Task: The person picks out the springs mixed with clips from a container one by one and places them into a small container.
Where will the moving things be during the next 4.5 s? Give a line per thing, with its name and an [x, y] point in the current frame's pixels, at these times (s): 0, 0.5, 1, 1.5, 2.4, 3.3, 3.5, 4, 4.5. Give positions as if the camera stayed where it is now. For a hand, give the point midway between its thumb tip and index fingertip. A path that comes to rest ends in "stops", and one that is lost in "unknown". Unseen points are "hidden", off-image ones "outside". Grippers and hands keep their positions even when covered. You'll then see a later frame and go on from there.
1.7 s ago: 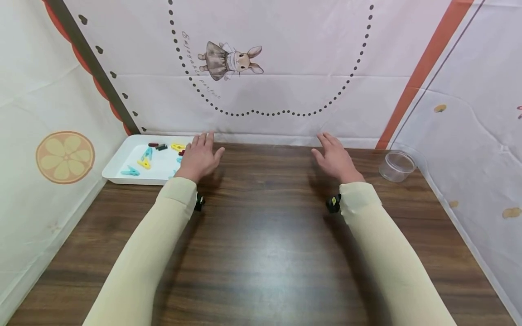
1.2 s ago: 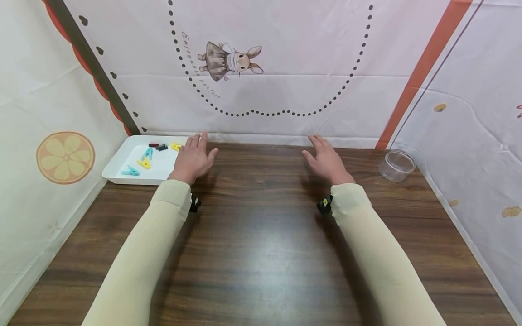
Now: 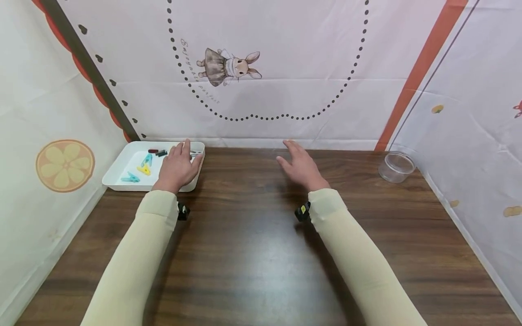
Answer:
left hand: [190, 146] [179, 150] [173, 153] [165, 155] unknown

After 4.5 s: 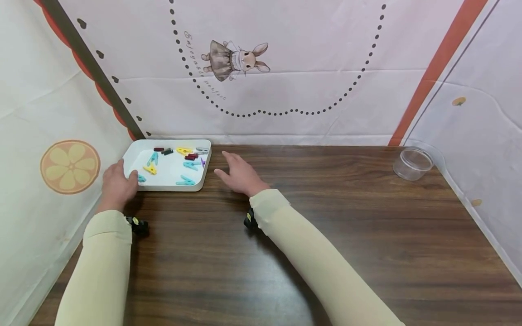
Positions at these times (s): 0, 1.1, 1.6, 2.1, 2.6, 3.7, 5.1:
white rectangular tray of clips and springs: [162, 165] [165, 167] [170, 170] [171, 170] [176, 171] [196, 178] [227, 185]
left hand: [121, 164] [107, 176] [116, 178] [118, 176] [124, 176] [145, 179] [177, 183]
right hand: [215, 160] [202, 162] [206, 169] [209, 168] [214, 168] [235, 176] [267, 184]

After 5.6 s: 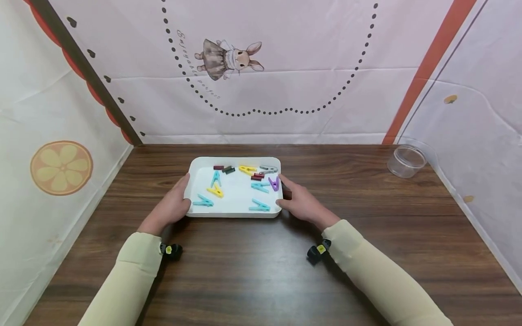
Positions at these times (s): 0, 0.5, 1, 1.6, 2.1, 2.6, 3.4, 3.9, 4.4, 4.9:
white rectangular tray of clips and springs: [233, 187] [243, 190] [245, 193] stops
left hand: [182, 185] [191, 188] [194, 191] [198, 173] stops
right hand: [274, 187] [285, 191] [289, 194] [289, 194] [289, 195] [289, 195] [294, 189] [301, 182] [311, 175] [322, 169]

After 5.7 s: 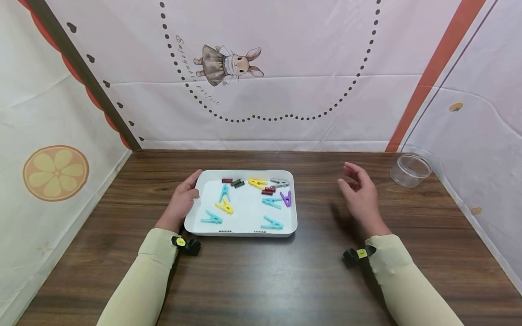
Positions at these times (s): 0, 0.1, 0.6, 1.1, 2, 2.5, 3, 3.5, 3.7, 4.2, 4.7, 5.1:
right hand: [340, 171] [342, 170] [354, 166] [364, 163] [383, 161] [394, 161] [404, 162] [409, 164] [410, 165] [415, 166] [423, 167] [426, 168]

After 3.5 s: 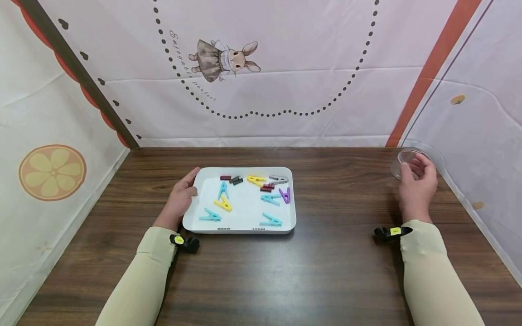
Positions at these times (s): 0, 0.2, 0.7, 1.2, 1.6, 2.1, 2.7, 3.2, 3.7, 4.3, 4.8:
right hand: [409, 159] [410, 159] [416, 161] [423, 162] [427, 163] [427, 161] [427, 159] [426, 156] [425, 155] [421, 156] [416, 156]

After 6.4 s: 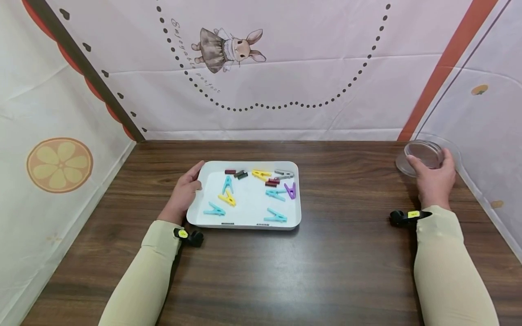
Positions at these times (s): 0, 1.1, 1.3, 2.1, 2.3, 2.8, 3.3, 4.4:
small clear round plastic container: [419, 158] [408, 159] [407, 158] [402, 158] [401, 158] [399, 158] [396, 158] [382, 160]
right hand: [426, 151] [415, 151] [414, 151] [410, 150] [409, 150] unknown

